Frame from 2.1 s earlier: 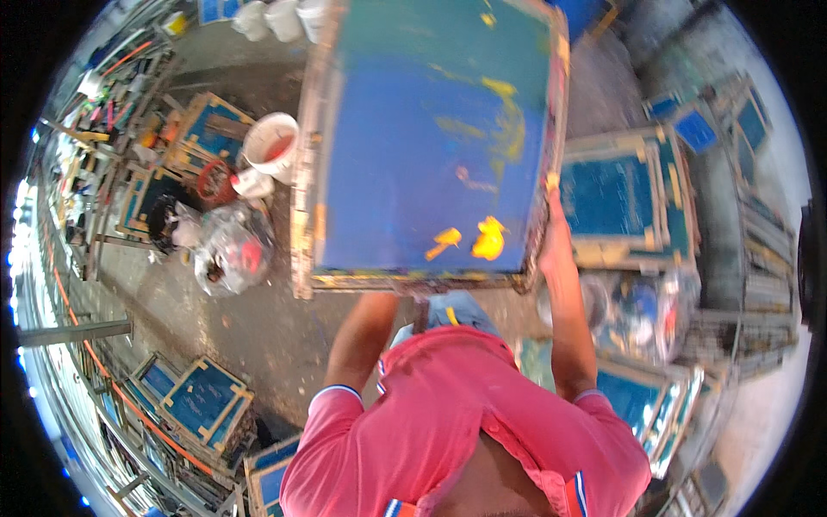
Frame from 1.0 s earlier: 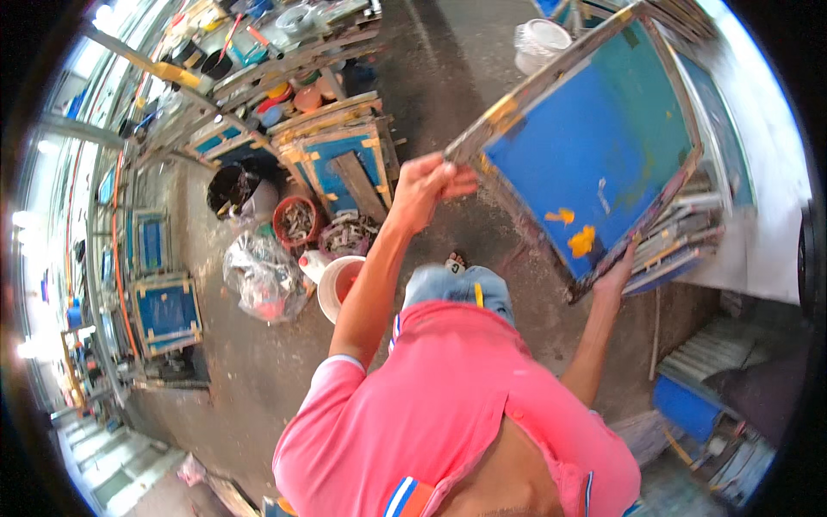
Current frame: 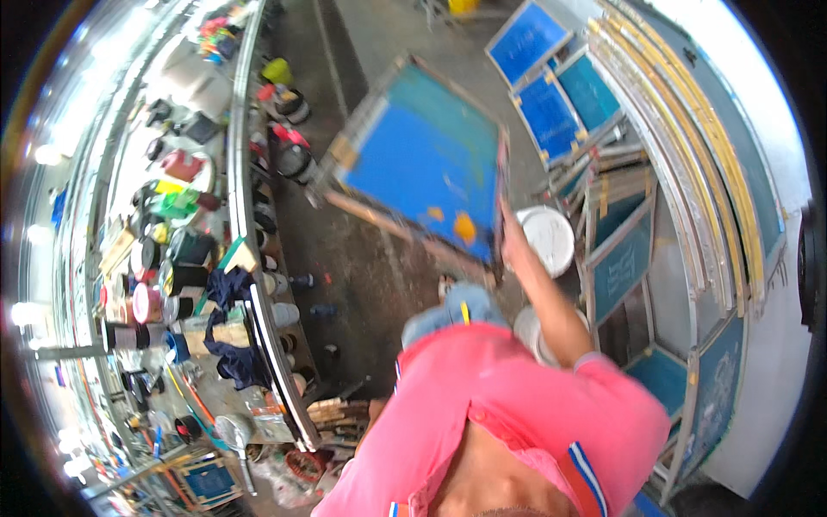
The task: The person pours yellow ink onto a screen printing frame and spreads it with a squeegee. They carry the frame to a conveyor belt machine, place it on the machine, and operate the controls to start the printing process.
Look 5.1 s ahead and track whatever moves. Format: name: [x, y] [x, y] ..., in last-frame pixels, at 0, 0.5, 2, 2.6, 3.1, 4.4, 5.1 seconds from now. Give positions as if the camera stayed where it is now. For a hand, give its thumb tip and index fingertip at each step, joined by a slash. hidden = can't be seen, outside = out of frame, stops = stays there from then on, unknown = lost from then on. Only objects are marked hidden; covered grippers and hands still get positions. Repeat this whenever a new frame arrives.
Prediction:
blue-green screen printing frame: [420, 162] [417, 18] outside outside outside outside outside
left hand: [392, 400]/[384, 398] [370, 152]/[369, 157] outside outside outside outside outside
right hand: [508, 198]/[489, 201] [472, 33]/[456, 39] outside outside outside outside outside

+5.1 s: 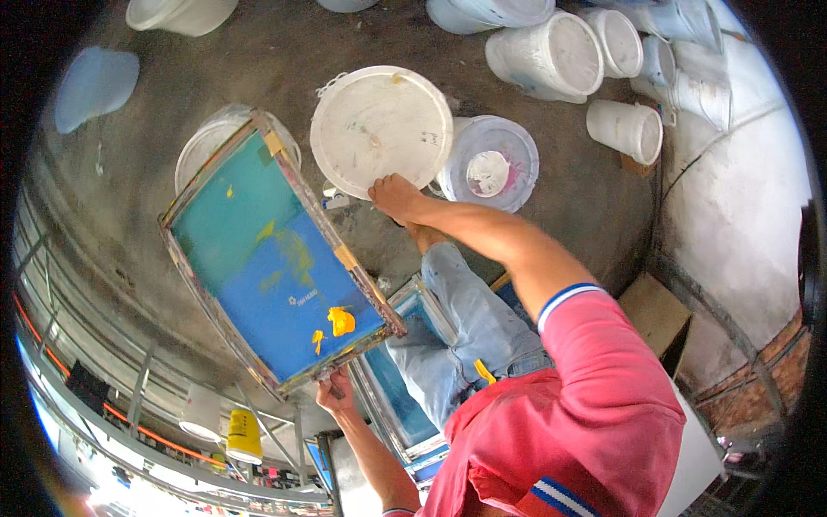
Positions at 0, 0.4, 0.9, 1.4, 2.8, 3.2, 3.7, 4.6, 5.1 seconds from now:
blue-green screen printing frame: [274, 252] [272, 253] [271, 256] [277, 252] [277, 248] [284, 253] [282, 269] [286, 275] [287, 268]
white bucket lid: [381, 132] [501, 154] [467, 199] stops
small round white ink scoop: hidden hidden hidden hidden [406, 147] [420, 226] [352, 319] [360, 306] [361, 288]
left hand: [326, 383]/[314, 358] [329, 374]/[317, 352] [333, 377]/[319, 356] [341, 386]/[325, 361] [329, 356]/[321, 338] [335, 339]/[327, 322] [340, 323]/[329, 306] [343, 317]/[331, 300] [344, 314]/[333, 297]
right hand: [383, 200]/[384, 194] [457, 187]/[467, 179] [410, 164]/[419, 163] [381, 135]/[383, 130] [422, 165]/[405, 170] [459, 226]/[443, 211] [364, 317]/[355, 307] [366, 303]/[361, 295] [368, 284]/[362, 276]

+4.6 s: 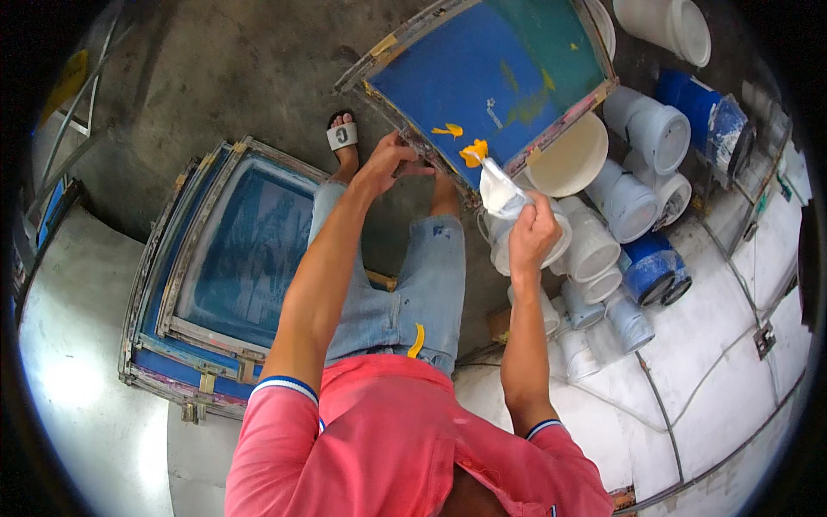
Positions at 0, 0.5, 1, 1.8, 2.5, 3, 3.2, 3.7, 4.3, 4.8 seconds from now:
small round white ink scoop: [501, 190] [503, 182] [499, 170] [501, 183] [540, 217] [505, 203] [486, 198] [492, 183] [472, 167] [522, 211]
right hand: [532, 205]/[528, 194] [528, 196]/[525, 184] [531, 192]/[526, 183] [519, 205]/[509, 206] [538, 212]/[521, 210] [538, 226]/[536, 212] [513, 223]/[509, 209] [524, 189]/[517, 174] [493, 178]/[485, 168] [553, 212]/[548, 206]

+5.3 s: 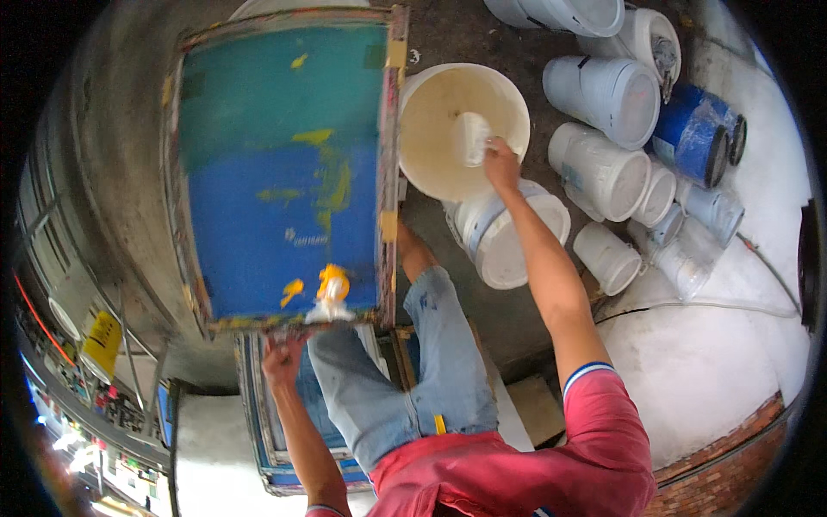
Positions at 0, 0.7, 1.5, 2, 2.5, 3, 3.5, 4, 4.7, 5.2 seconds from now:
blue-green screen printing frame: [287, 168] [273, 171] [225, 216] [231, 265] [129, 371] [184, 424] [202, 460] [200, 476] [184, 458] [162, 437]
white bucket lid: [523, 242] [523, 242] [484, 136] [488, 109] hidden hidden hidden hidden hidden hidden
left hand: [282, 351]/[272, 317] [272, 371]/[260, 325] [288, 399]/[273, 359] [310, 390]/[296, 361] [276, 412]/[240, 384] [281, 429]/[251, 422] [296, 450]/[266, 443] [290, 445]/[262, 440] [239, 410]/[232, 411] [197, 421]/[191, 420]
right hand: [496, 152]/[495, 143] [475, 214]/[493, 210] [431, 171]/[439, 167] [445, 175]/[455, 161] [377, 204]/[385, 204] [301, 174]/[305, 177] [287, 229]/[281, 228] [414, 148]/[404, 148] [187, 295]/[191, 289] [162, 199]/[164, 190]

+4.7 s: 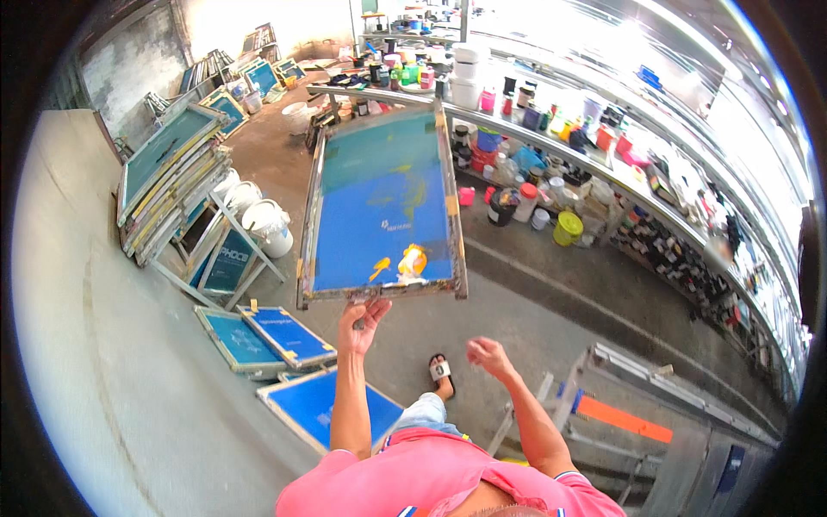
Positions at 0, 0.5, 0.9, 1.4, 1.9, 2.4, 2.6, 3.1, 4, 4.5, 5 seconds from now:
blue-green screen printing frame: [381, 204] [362, 177] [318, 141] [266, 127] [237, 129] [226, 122] [231, 112] [256, 94] [317, 67] [349, 59] [368, 55]
left hand: [360, 318]/[366, 311] [348, 236]/[352, 230] [319, 174]/[321, 171] [261, 149]/[263, 147] [236, 143]/[239, 143] [223, 132]/[225, 133] [226, 123]/[229, 124] [247, 102]/[250, 103] [302, 74]/[305, 74] [335, 64]/[338, 65] [355, 60]/[358, 60]
right hand: [471, 351]/[468, 355] [514, 349]/[519, 353] [434, 182]/[440, 185] [388, 190]/[392, 192] [308, 134]/[310, 136] [273, 120]/[276, 124] [273, 113]/[275, 116] [283, 104]/[284, 105] [323, 85]/[323, 87] [346, 80]/[345, 81] [368, 78]/[367, 79]

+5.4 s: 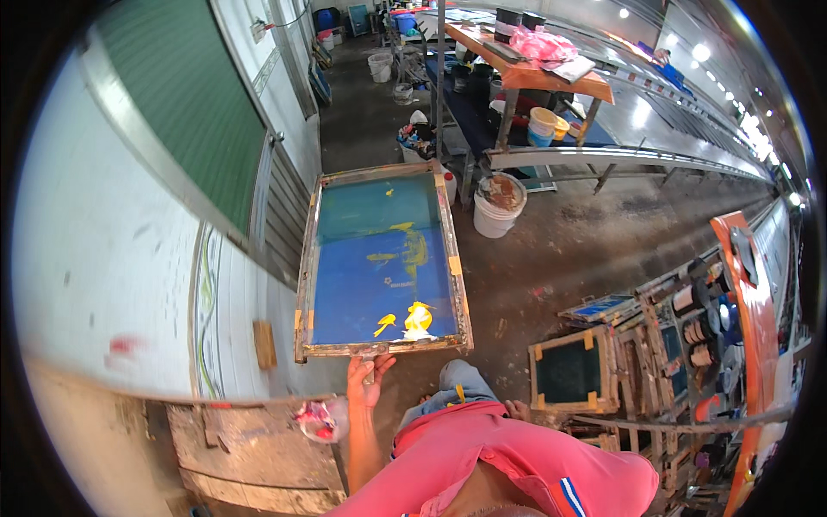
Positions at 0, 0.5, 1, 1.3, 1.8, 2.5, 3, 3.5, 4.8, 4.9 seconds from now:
blue-green screen printing frame: [381, 262] [357, 163] [351, 122] [348, 104] [355, 85] [372, 89] [372, 98] stops
small dark squeegee: hidden hidden hidden [418, 63] [418, 63] [418, 63] [416, 75] [367, 81] [358, 93] [359, 92]
left hand: [368, 368]/[369, 348] [352, 216]/[354, 209] [343, 145]/[343, 144] [337, 124]/[338, 123] [343, 100]/[344, 99] [356, 98]/[358, 98] [355, 108]/[357, 109] [360, 113]/[362, 114] stops
right hand: [500, 402]/[505, 409] [453, 231]/[457, 239] [426, 200]/[428, 205] [420, 199]/[422, 204] [393, 101]/[393, 104] [419, 92]/[418, 95] [429, 85]/[431, 87] [380, 92]/[382, 92] [374, 104]/[376, 104] [374, 102]/[376, 103]

